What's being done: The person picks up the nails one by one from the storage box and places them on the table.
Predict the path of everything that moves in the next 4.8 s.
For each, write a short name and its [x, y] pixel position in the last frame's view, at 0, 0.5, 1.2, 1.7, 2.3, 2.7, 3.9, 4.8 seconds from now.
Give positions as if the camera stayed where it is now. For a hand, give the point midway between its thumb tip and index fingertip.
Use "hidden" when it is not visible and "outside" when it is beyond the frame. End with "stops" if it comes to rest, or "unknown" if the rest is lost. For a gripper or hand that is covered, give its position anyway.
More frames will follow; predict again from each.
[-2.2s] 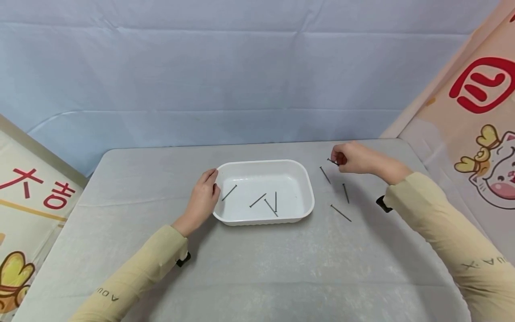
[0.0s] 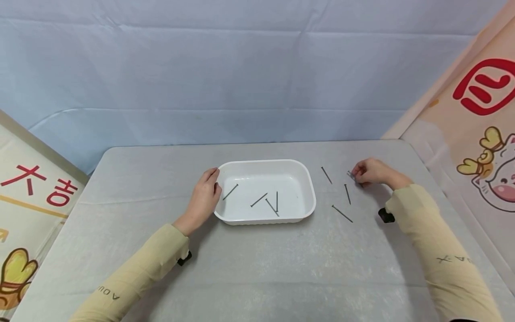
right hand: [360, 178] [360, 179] [350, 173] [337, 174] [324, 173] [314, 173] stops

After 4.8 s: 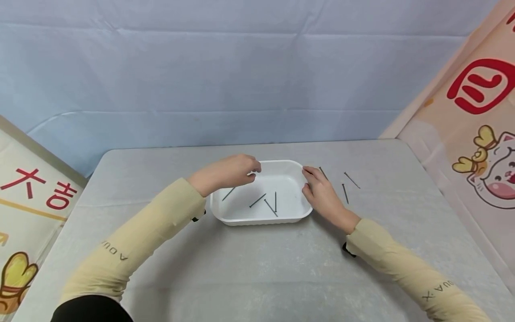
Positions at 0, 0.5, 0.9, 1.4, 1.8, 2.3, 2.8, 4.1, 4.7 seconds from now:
left hand: [263, 175] [274, 173] [282, 175] [285, 181] [286, 187] [287, 193] [286, 197] stops

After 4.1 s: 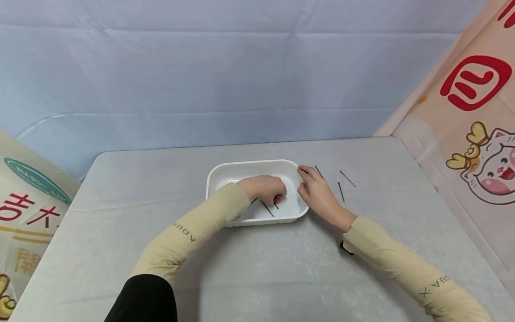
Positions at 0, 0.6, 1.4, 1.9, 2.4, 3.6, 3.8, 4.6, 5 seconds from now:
dark metal nail: [274, 203] [276, 201] [277, 189] [274, 184] [270, 179] [252, 171] [248, 169] [231, 163] [223, 162]
left hand: [277, 198] [279, 199] [278, 188] [276, 183] [272, 179] [254, 172] [251, 171] [235, 165] [228, 164]

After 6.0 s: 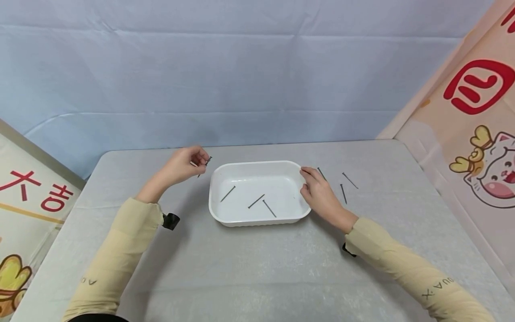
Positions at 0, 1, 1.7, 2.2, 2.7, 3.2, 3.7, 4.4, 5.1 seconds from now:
dark metal nail: [204, 167] [192, 170] [191, 179] [188, 183] stops
left hand: [212, 165] [199, 168] [197, 175] [194, 180] [192, 185] [192, 188] [190, 188] [195, 177] [206, 168]

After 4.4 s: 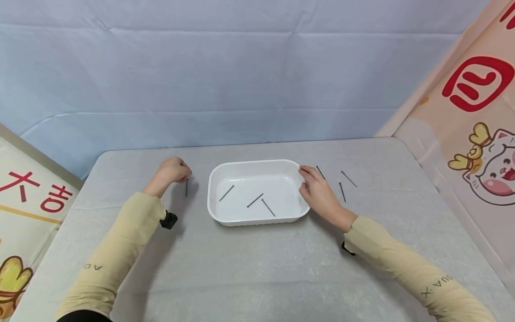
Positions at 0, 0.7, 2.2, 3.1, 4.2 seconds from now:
left hand: [193, 176] [204, 167] [230, 162] [246, 167] [266, 174]

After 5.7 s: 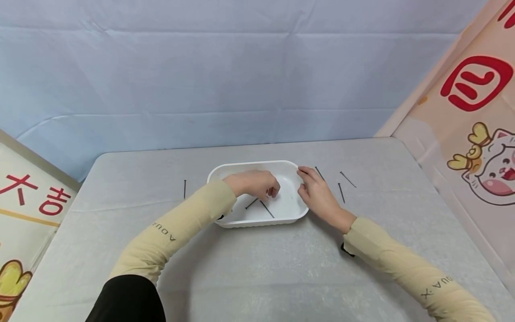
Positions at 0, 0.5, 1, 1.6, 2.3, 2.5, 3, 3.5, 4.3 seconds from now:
dark metal nail: [267, 209] [267, 209] [267, 209] [272, 208] [275, 192] [274, 189] [269, 187] [267, 184] [257, 180]
left hand: [275, 198] [274, 202] [272, 204] [273, 203] [274, 196] [272, 192] [269, 188] [266, 184] [256, 179]

